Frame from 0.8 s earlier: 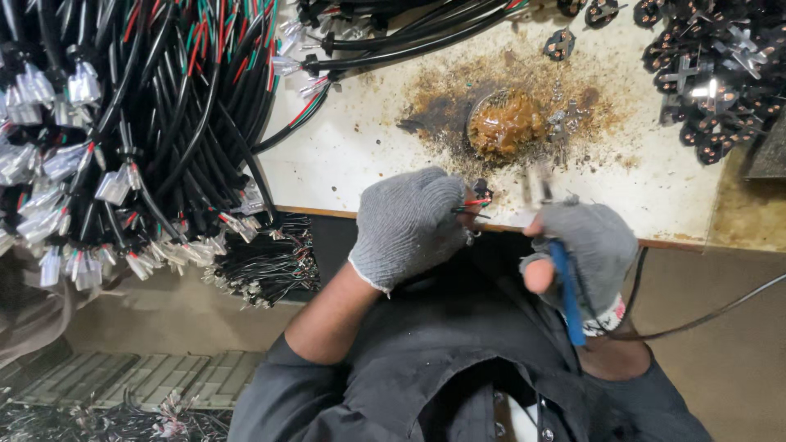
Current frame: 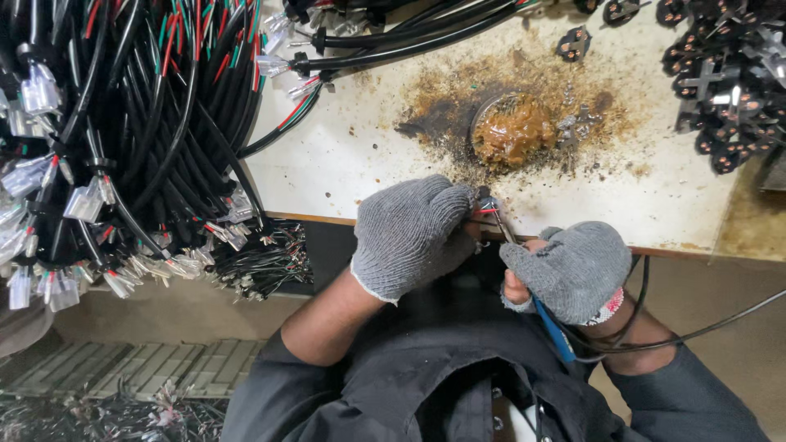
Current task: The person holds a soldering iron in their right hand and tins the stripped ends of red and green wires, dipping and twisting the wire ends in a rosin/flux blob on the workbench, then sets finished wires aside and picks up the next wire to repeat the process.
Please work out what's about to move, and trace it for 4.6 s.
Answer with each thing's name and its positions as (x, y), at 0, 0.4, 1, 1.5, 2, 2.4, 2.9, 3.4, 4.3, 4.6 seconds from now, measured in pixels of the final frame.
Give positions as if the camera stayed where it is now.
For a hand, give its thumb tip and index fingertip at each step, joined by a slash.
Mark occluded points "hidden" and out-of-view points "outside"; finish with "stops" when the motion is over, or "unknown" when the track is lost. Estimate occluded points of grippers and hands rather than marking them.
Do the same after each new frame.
blue-handled soldering iron: (536, 292) (542, 292) (540, 288) (600, 247) (569, 221) (589, 245) (584, 246) (596, 231) (580, 236) (590, 255)
small black connector with red and green wires: (483, 205) (484, 203) (483, 201) (483, 202) (483, 206) (487, 212) (482, 207) (436, 124) (434, 163) (495, 244)
left hand: (473, 230)/(462, 213) (479, 230)/(459, 213) (475, 229)/(457, 215) (473, 222)/(463, 211) (479, 224)/(464, 205) (474, 238)/(474, 226) (483, 251)/(472, 237) (455, 158)/(438, 158) (453, 192)/(427, 193) (493, 288)/(479, 274)
right hand: (506, 271)/(516, 270) (519, 273)/(512, 251) (517, 270)/(511, 254) (561, 249)/(568, 236) (508, 210)/(513, 195) (508, 248)/(535, 230) (512, 241)/(580, 226) (524, 213)/(581, 211) (507, 217)/(524, 203) (499, 236)/(524, 217)

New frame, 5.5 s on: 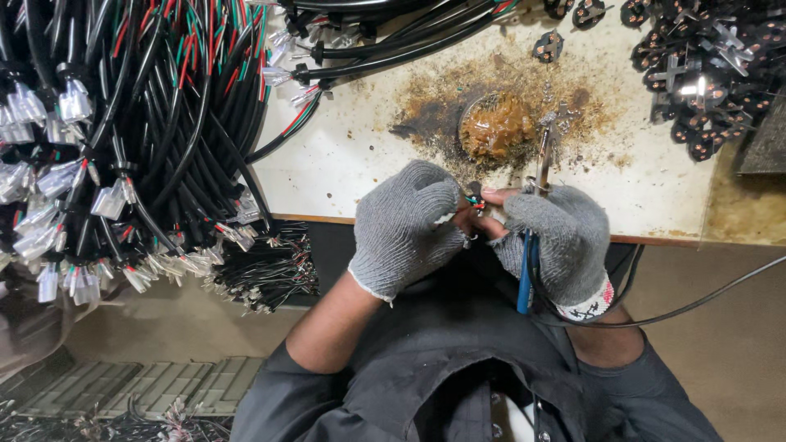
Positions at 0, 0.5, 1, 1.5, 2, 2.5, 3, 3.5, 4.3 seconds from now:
blue-handled soldering iron: (534, 227) (539, 283) (537, 290) (539, 284) (535, 289) (540, 291) (551, 271) (599, 226) (662, 106)
right hand: (480, 219)/(488, 192) (506, 268)/(513, 240) (514, 270)/(505, 251) (511, 263)/(506, 245) (509, 276)/(508, 260) (518, 272)/(512, 258) (522, 251)/(533, 247) (553, 237)/(567, 203) (609, 111)/(655, 75)

